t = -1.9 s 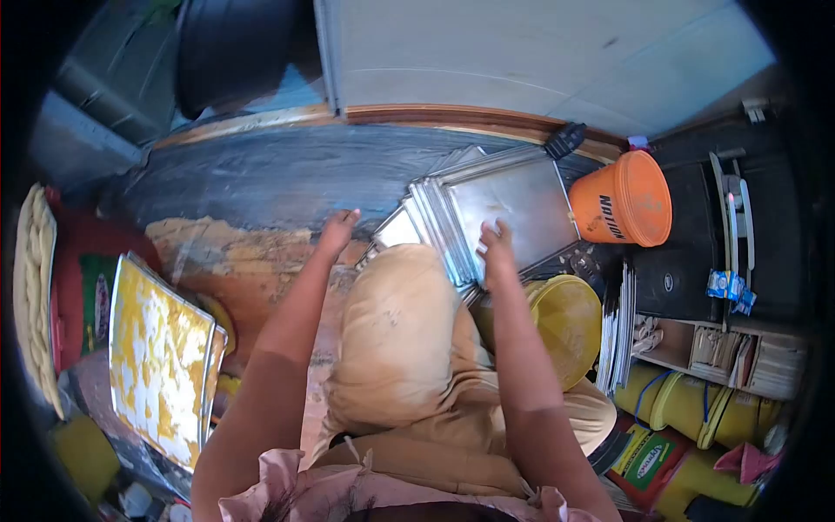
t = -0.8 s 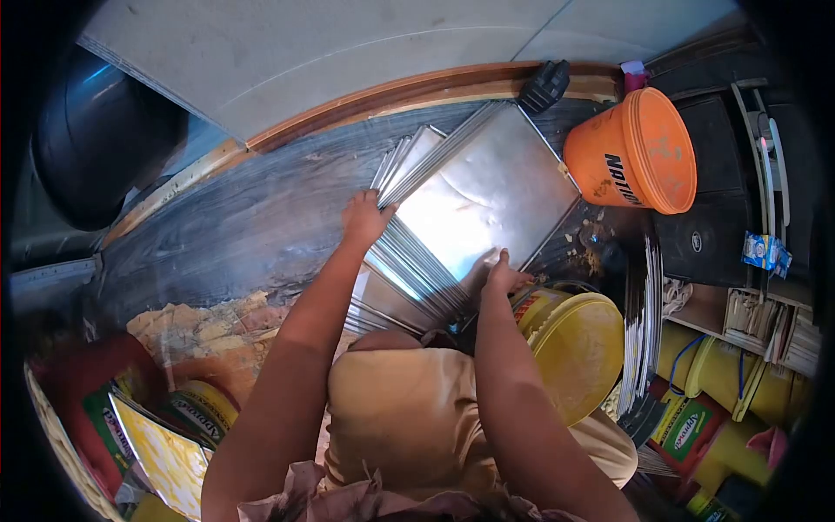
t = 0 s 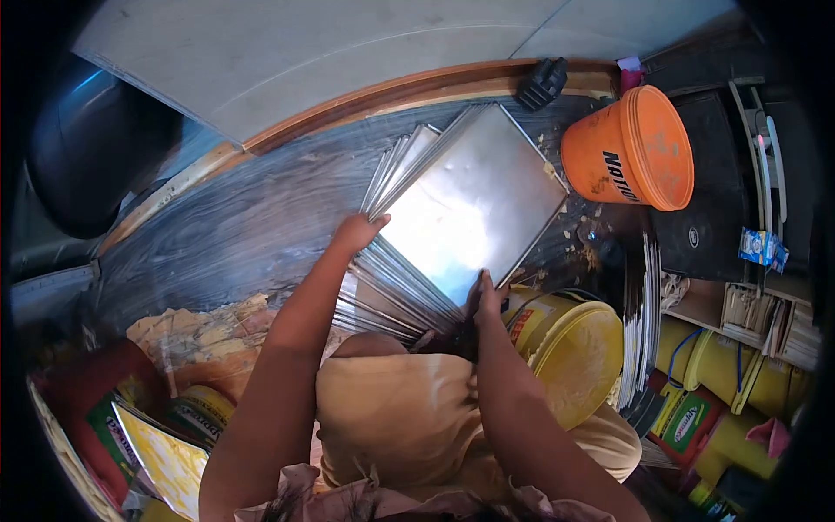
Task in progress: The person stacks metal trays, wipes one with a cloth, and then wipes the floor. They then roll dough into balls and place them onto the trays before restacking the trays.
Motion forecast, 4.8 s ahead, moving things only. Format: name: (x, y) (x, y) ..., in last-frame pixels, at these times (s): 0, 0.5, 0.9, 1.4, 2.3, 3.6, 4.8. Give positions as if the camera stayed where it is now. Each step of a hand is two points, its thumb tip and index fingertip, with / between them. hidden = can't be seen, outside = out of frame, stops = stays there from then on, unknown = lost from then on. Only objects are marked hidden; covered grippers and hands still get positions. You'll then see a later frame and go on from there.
large stack of metal baking trays: (465, 206) (438, 227) (430, 242) (420, 251) (419, 248) (422, 246) (430, 70)
left hand: (389, 217)/(369, 226) (351, 273)/(342, 282) (343, 302)/(333, 303) (338, 283)/(326, 281) (338, 276)/(337, 280) (291, 225)/(309, 250) (318, 55)/(308, 49)
right hand: (485, 272)/(506, 275) (472, 294)/(485, 290) (461, 311)/(474, 307) (467, 317)/(473, 315) (479, 314)/(447, 311) (555, 259)/(536, 263) (542, 36)/(565, 42)

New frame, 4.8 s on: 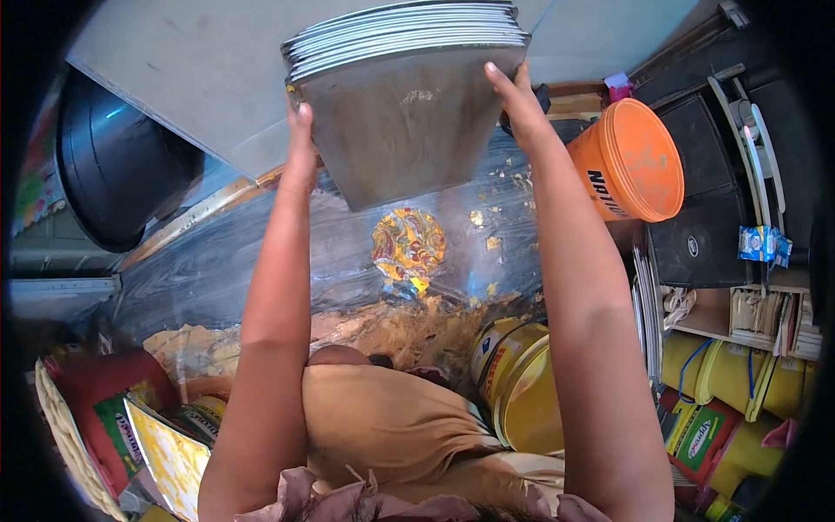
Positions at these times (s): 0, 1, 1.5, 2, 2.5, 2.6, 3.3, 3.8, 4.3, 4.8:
yellow patterned cloth: (408, 244) (420, 242) (463, 305) (337, 425) (323, 512) (283, 497) (289, 43) (360, 224) (325, 107) (366, 92)
left hand: (306, 108)/(303, 100) (407, 252)/(412, 242) (315, 279)/(395, 258) (236, 518)/(281, 490) (261, 431)/(243, 393) (225, 462)/(238, 425) (296, 85)/(273, 43) (358, 240)/(352, 218) (325, 135)/(337, 99) (357, 139)/(357, 98)
right hand: (489, 69)/(523, 69) (430, 265)/(450, 237) (468, 319)/(444, 282) (334, 409)/(321, 381) (318, 507)/(304, 475) (291, 501)/(290, 471) (351, 290)/(365, 235) (370, 316)/(372, 266) (393, 314)/(397, 262) (405, 316)/(406, 261)

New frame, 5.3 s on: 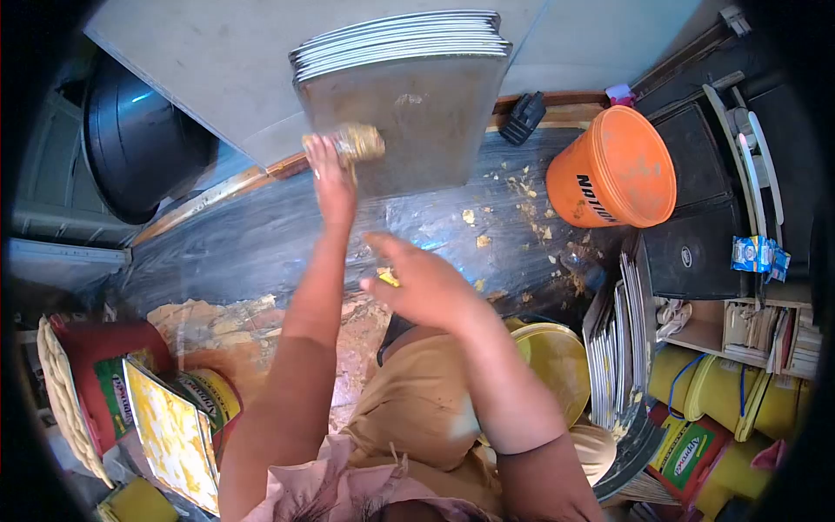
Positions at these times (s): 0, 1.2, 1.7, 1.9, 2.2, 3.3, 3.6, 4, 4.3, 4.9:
yellow patterned cloth: (350, 144) (335, 138) (366, 196) (389, 73) (406, 155) (438, 173) (410, 79) (410, 24) outside (487, 124)
left hand: (341, 166)/(326, 137) (336, 145)/(315, 123) (364, 193)/(352, 189) (399, 100)/(391, 77) (414, 173)/(429, 158) (428, 140)/(429, 139) (349, 74)/(361, 83) (347, 63)/(335, 41) stops
right hand: (369, 283)/(377, 237) (365, 279)/(375, 228) (365, 282)/(372, 234) (381, 279)/(388, 234) (380, 278)/(383, 232) (422, 229)/(449, 182) (423, 102)/(430, 55) (421, 53)/(398, 36) (499, 32)/(495, 2) (475, 151)/(485, 115)

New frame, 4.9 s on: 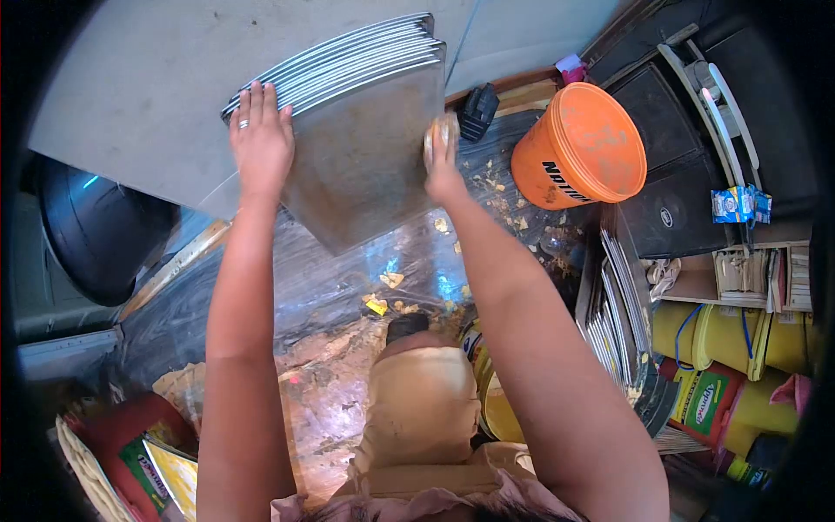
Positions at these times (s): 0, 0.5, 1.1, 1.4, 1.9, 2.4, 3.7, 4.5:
yellow patterned cloth: (442, 138) (448, 266) (438, 268) (437, 292) (405, 264) (433, 282) stops
left hand: (285, 107)/(265, 85) (476, 324)/(457, 238) (551, 398)/(520, 375) (551, 406)/(542, 381) (503, 352)/(496, 325) (552, 406)/(539, 379) (496, 294)/(448, 257) (577, 332)/(564, 315)
right hand: (434, 164)/(438, 126) (516, 346)/(522, 295) (582, 418)/(576, 411) (571, 412)/(563, 408) (556, 408)/(550, 409) (575, 378)/(530, 356) (734, 395)/(706, 326) (659, 314)/(673, 315)

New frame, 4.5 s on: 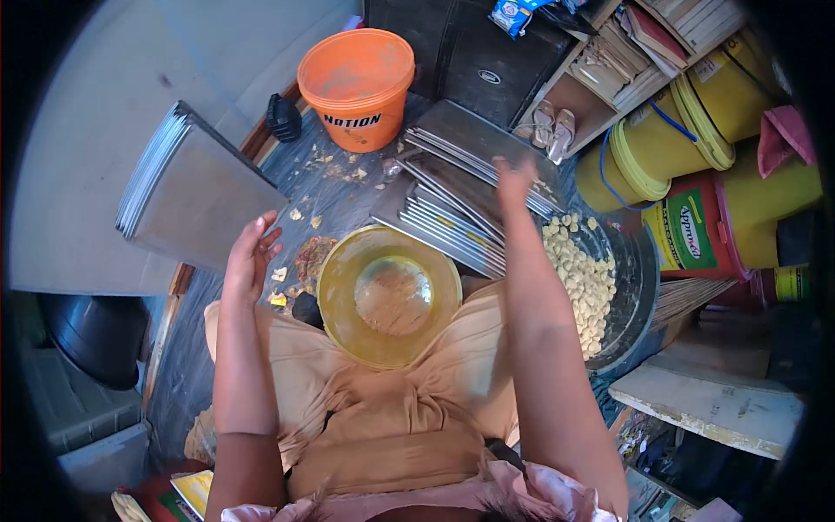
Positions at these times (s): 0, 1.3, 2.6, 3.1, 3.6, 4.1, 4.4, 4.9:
small stack of metal trays with dough residue: (480, 151) (497, 140) (487, 157) (482, 163) (464, 184) (444, 274) (446, 280) (410, 284)
left hand: (257, 220)/(274, 215) (399, 139)/(386, 128) (426, 90)/(417, 117) (433, 116)/(423, 129) (410, 133)/(396, 150) (329, 273)/(326, 279) (325, 293)/(328, 296) (269, 338)/(275, 327)
right hand: (497, 159)/(525, 150) (601, 173)/(588, 176) (588, 182)/(564, 191) (560, 187)/(553, 191) (566, 220)/(558, 220) (578, 321)/(578, 305) (574, 340)/(579, 319) (568, 351)/(570, 322)

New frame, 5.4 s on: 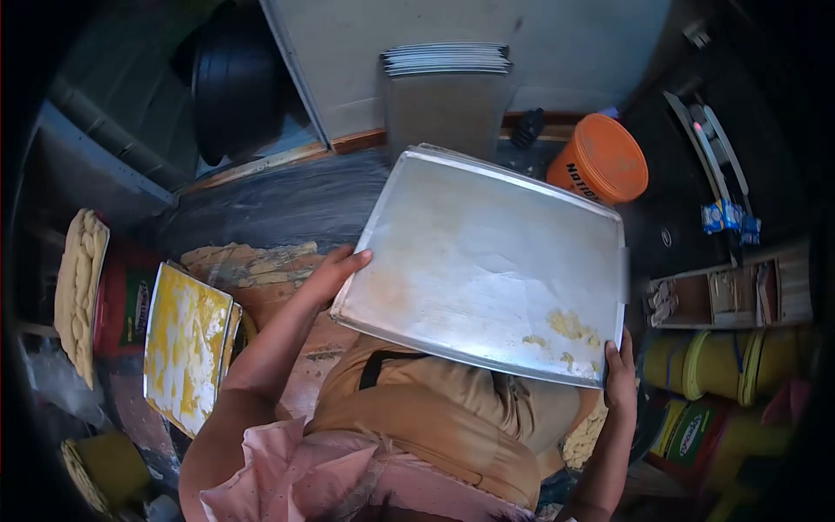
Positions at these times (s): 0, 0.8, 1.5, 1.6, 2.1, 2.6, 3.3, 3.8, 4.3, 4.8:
small stack of metal trays with dough residue: (489, 268) (343, 258) (328, 258) (319, 243) (302, 220) (301, 228) (324, 241) (339, 241) (353, 237) (330, 248)
left hand: (368, 248)/(360, 252) (286, 333)/(301, 333) (305, 343)/(320, 339) (307, 333)/(320, 326) (305, 293)/(288, 300) (331, 239)/(315, 223) (309, 270)/(291, 263) (287, 237)/(269, 241) (325, 248)/(302, 237) (287, 291)/(272, 306)
right hand: (611, 343)/(618, 324) (385, 193)/(396, 182) (360, 206)/(359, 195) (339, 172)/(339, 158) (363, 185)/(365, 170) (375, 210)/(374, 199) (375, 212)/(375, 201) (390, 207)/(392, 196) stops

